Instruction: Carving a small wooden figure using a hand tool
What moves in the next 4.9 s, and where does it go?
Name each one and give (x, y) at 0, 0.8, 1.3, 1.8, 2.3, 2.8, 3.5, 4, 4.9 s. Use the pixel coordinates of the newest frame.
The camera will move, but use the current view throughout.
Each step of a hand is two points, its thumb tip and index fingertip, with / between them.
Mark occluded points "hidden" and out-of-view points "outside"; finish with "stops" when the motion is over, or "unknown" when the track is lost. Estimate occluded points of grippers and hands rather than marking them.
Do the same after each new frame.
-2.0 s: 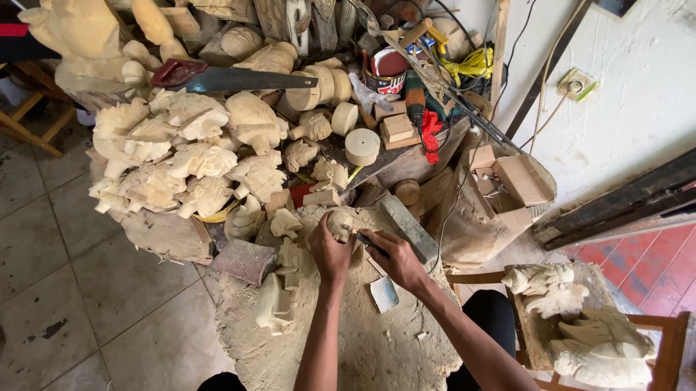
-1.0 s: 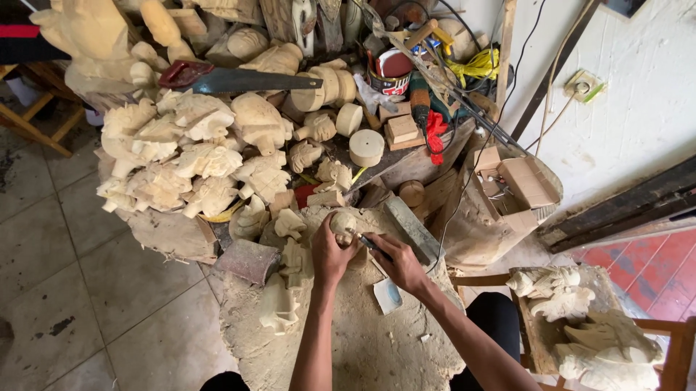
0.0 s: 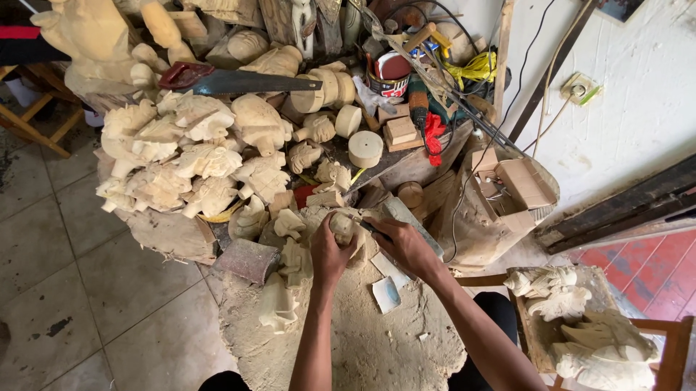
right hand: (371, 236)/(368, 223) (366, 240)/(358, 228) (364, 235)/(354, 225) (361, 236)/(351, 227) (363, 241)/(354, 230) (367, 242)/(356, 230) (369, 241)/(359, 229) (372, 250)/(365, 231) (371, 245)/(367, 226)

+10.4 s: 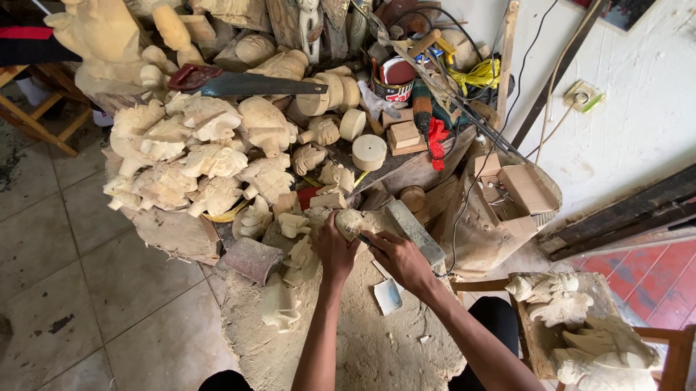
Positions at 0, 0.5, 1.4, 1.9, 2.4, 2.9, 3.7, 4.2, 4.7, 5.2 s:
dark-handled carving knife: (365, 239) (369, 233) (372, 229) (371, 228) (367, 225) (363, 221) (358, 216) (354, 214) stops
right hand: (371, 250)/(363, 235) (373, 247)/(368, 233) (376, 242)/(370, 225) (375, 239)/(369, 225) (370, 237)/(366, 229) (366, 227)/(361, 218) (363, 226)/(356, 221) (363, 223)/(355, 219) (360, 225)/(353, 228) (363, 223)/(357, 221)

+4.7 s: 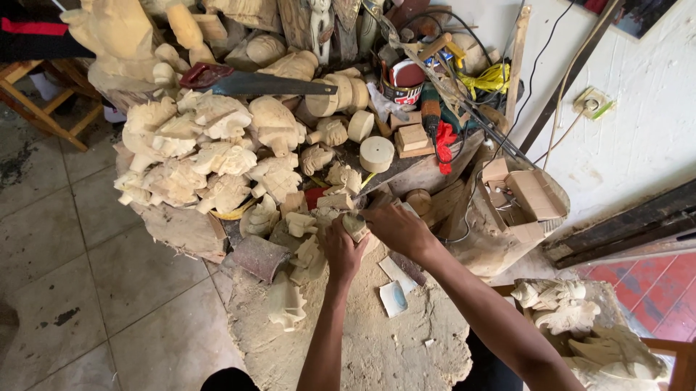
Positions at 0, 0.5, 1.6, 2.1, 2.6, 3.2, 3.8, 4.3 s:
dark-handled carving knife: (361, 216) (361, 214) (376, 227) (379, 234) (380, 237) (385, 230) (388, 230) (387, 236)
left hand: (371, 236)/(346, 215) (373, 236)/(345, 215) (371, 236)/(347, 212) (370, 240)/(356, 210) stops
right hand: (371, 225)/(363, 228) (373, 223)/(367, 222) (380, 238)/(373, 225) (381, 245)/(375, 229) (383, 250)/(379, 235) (388, 243)/(383, 227) stops

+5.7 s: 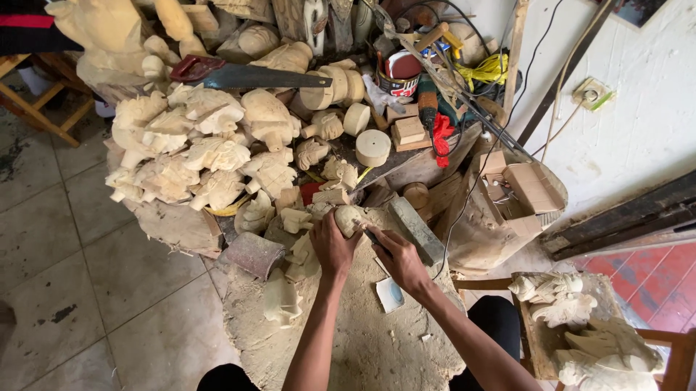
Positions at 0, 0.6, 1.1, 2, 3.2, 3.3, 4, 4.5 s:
left hand: (363, 228)/(337, 210) (366, 231)/(342, 208) (366, 231)/(341, 209) (367, 231)/(342, 210) (371, 238)/(344, 212) (371, 236)/(345, 212) (370, 236)/(345, 211) (369, 243)/(348, 212)

